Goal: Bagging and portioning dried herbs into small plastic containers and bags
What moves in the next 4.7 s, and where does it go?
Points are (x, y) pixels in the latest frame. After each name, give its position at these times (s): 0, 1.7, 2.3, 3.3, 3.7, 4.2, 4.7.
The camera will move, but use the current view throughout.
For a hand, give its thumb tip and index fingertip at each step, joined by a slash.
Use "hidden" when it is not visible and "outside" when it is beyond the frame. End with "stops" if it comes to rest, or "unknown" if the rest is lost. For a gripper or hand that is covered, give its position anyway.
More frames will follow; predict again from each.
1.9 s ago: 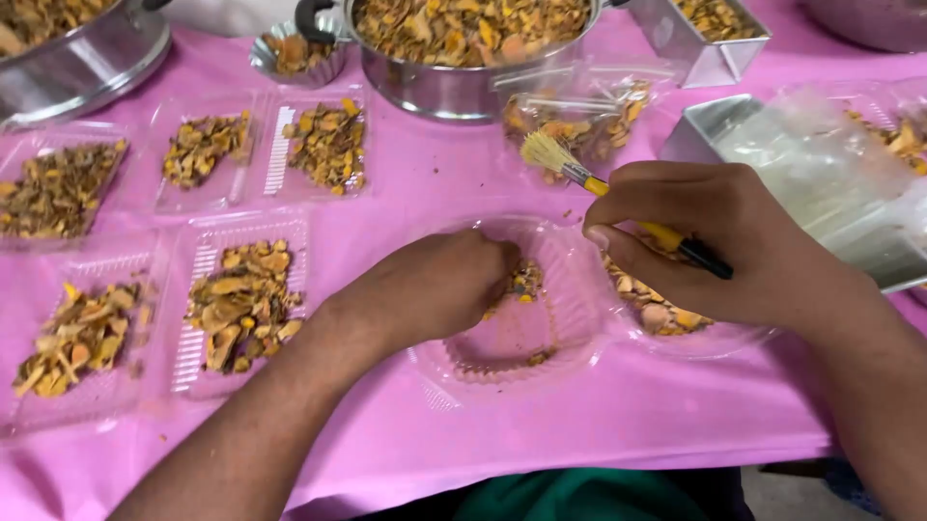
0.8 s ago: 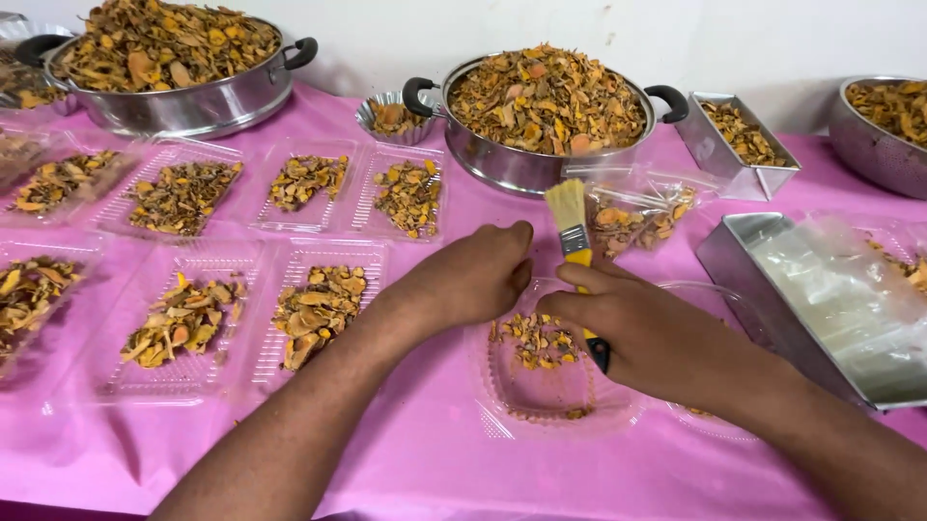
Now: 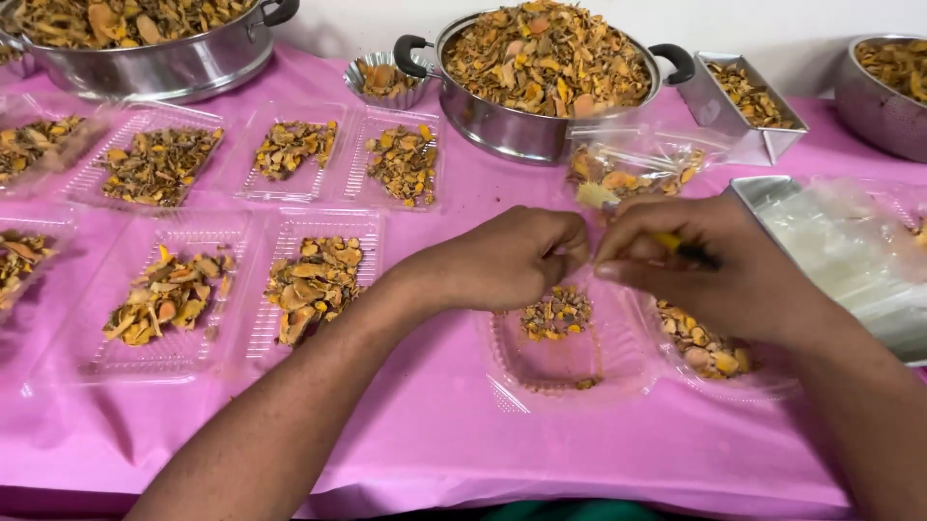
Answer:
yellow-handled paintbrush: (647, 232) (682, 259) (676, 261) (685, 195) (687, 216) (712, 221) (769, 239)
small dried herb piece: hidden hidden hidden (615, 212) (623, 222) (630, 226) (627, 229)
left hand: (555, 261)/(565, 277) (577, 214)/(557, 219) (581, 205)/(541, 213) (606, 216)/(610, 228) (602, 227)/(609, 239) (589, 235)/(595, 237) (569, 199)/(575, 198)
right hand: (599, 275)/(595, 273) (753, 264)/(691, 248) (731, 267)/(660, 260) (645, 227)/(628, 214) (642, 227)/(642, 221) (680, 226)/(665, 223) (774, 230)/(701, 221)

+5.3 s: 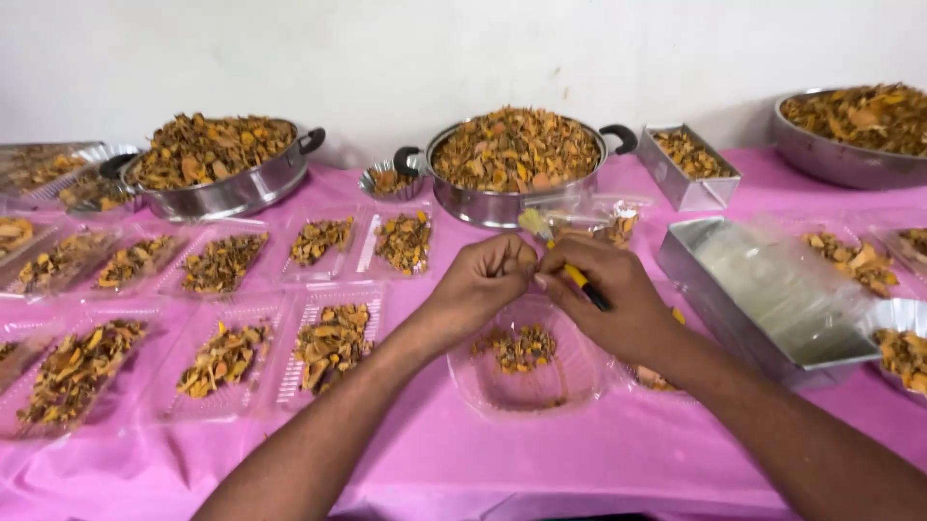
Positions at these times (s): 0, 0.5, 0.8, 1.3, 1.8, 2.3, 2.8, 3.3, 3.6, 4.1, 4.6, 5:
yellow-handled paintbrush: (563, 262) (664, 203) (703, 198) (536, 298) (548, 288) (552, 290) (554, 283) (567, 256) (568, 257) (572, 256) (580, 291) (584, 295)
small dried herb piece: hidden hidden hidden hidden hidden hidden hidden hidden (534, 272) (538, 264) (499, 240) (505, 246)
left hand: (534, 272)/(540, 271) (521, 268)/(525, 279) (517, 267)/(505, 271) (504, 306)/(503, 308) (528, 332)/(512, 337) (535, 358)/(532, 347) (550, 345)/(539, 345) (535, 310)/(535, 308) (537, 272)/(541, 281) (525, 271)/(532, 281) (514, 260)/(496, 263) (499, 254)/(498, 252)
right hand: (537, 275)/(538, 272) (639, 235)/(622, 240) (657, 224)/(670, 226) (556, 322)/(514, 317) (551, 309)/(535, 311) (557, 308)/(535, 306) (557, 303)/(539, 303) (559, 276)/(539, 269) (545, 279)/(536, 277) (544, 273)/(543, 274) (586, 292)/(577, 274) (574, 293)/(554, 275)

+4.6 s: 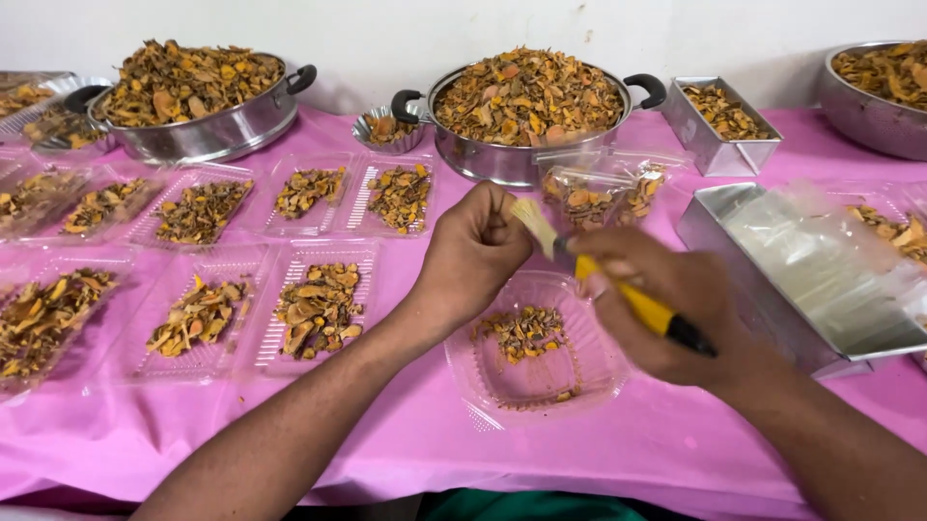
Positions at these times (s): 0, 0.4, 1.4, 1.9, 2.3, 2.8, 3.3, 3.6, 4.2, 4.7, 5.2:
yellow-handled paintbrush: (605, 278) (606, 280) (605, 231) (591, 242) (631, 284) (590, 237) (715, 216) (593, 241) (554, 269) stops
small dried herb piece: (510, 211) (517, 219) (558, 240) (548, 245) (527, 234) (552, 245) hidden hidden hidden hidden hidden
left hand: (525, 235)/(506, 238) (509, 227)/(509, 226) (547, 242)/(561, 249) (542, 254)/(548, 254) (529, 244)/(519, 248) (542, 263)/(533, 263) (505, 257)/(499, 262) (527, 301)/(499, 312) (527, 332)/(520, 329) (533, 345)/(534, 345) (529, 352)/(536, 347)
right hand: (613, 279)/(604, 258) (595, 277)/(572, 256) (573, 250)/(567, 240) (584, 263)/(561, 244) (634, 278)/(592, 248) (565, 246)/(560, 252) (667, 243)/(685, 252) (592, 269)/(553, 235) (575, 299)/(534, 274) (569, 299)/(524, 279) (564, 298)/(526, 287)

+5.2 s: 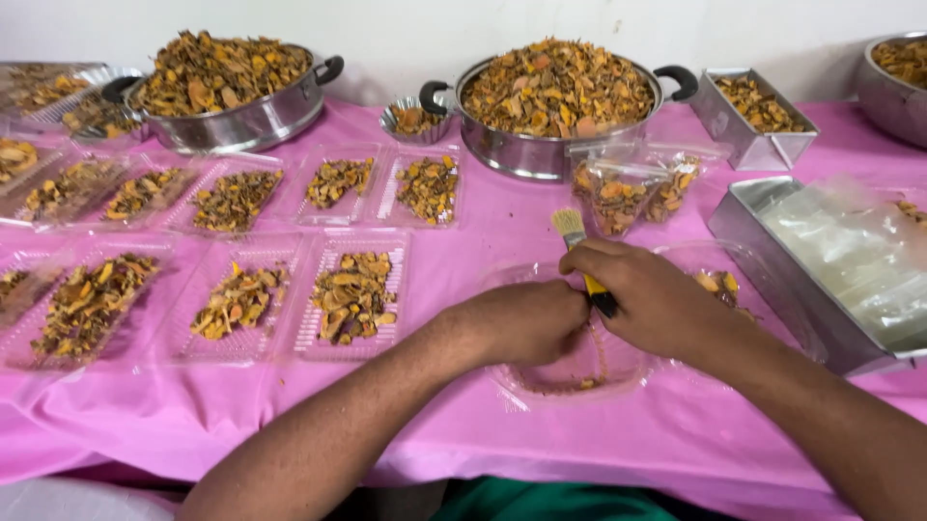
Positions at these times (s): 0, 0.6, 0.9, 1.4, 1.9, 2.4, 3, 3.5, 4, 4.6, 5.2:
yellow-handled paintbrush: (584, 262) (582, 264) (591, 252) (607, 236) (626, 225) (622, 231) (625, 233) stops
left hand: (562, 346)/(568, 342) (579, 342)/(563, 344) (579, 329)/(562, 333) (580, 326)/(572, 325) (579, 260)/(579, 279) (586, 245)/(588, 259) (580, 249)/(580, 258) (576, 249)/(575, 245) (579, 249)/(591, 251) (579, 252)/(583, 259) (581, 254)/(584, 260)
right hand: (600, 293)/(561, 281) (604, 291)/(558, 278) (592, 274)/(568, 259) (597, 251)/(581, 242) (608, 246)/(596, 227) (590, 260)/(586, 242) (597, 257)/(585, 244) (605, 252)/(595, 241) (605, 255)/(591, 243) stops

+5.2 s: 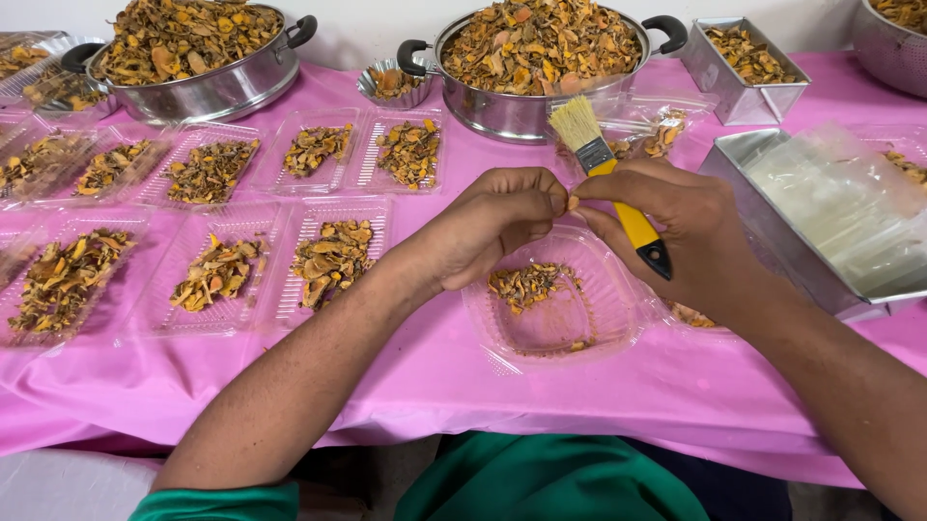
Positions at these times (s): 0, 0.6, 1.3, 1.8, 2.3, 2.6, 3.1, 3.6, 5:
yellow-handled paintbrush: (611, 188) (617, 189) (662, 204) (657, 214) (602, 196) (624, 188) (631, 196) (618, 225) (570, 215)
small orange dried herb slice: (572, 203) (577, 206) (561, 193) (550, 186) (564, 211) (575, 201) (578, 209) hidden hidden
left hand: (562, 209)/(566, 216) (552, 214)/(552, 221) (535, 188)/(520, 195) (540, 188)/(516, 203) (550, 212)/(557, 219) (563, 207)/(554, 215) (566, 215)/(563, 225) (525, 176)/(509, 187) (491, 178)/(497, 175)
right hand: (583, 213)/(575, 201) (586, 212)/(578, 203) (637, 204)/(631, 172) (624, 206)/(608, 208) (576, 219)/(574, 206) (586, 203)/(586, 195) (581, 209)/(584, 208) (623, 235)/(594, 230) (602, 272)/(525, 255)

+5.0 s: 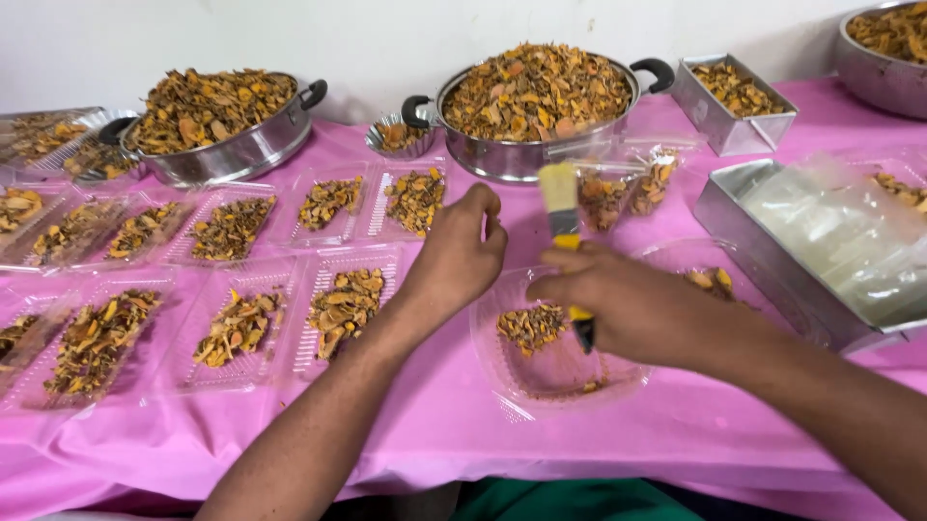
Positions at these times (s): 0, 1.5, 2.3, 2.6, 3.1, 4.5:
yellow-handled paintbrush: (571, 256) (613, 232) (659, 269) (660, 271) (683, 260) (623, 222)
small dried herb piece: hidden (559, 263) (552, 251) (554, 245) (545, 233) hidden
left hand: (494, 225)/(498, 222) (543, 273)/(546, 284) (536, 256)/(537, 269) (537, 250)/(536, 265) (532, 236)/(528, 255) (543, 297)/(543, 295)
right hand: (607, 310)/(530, 297) (570, 277)/(559, 267) (660, 259)/(629, 260) (655, 258)/(628, 254) (679, 248)/(641, 231) (603, 250)/(598, 252)

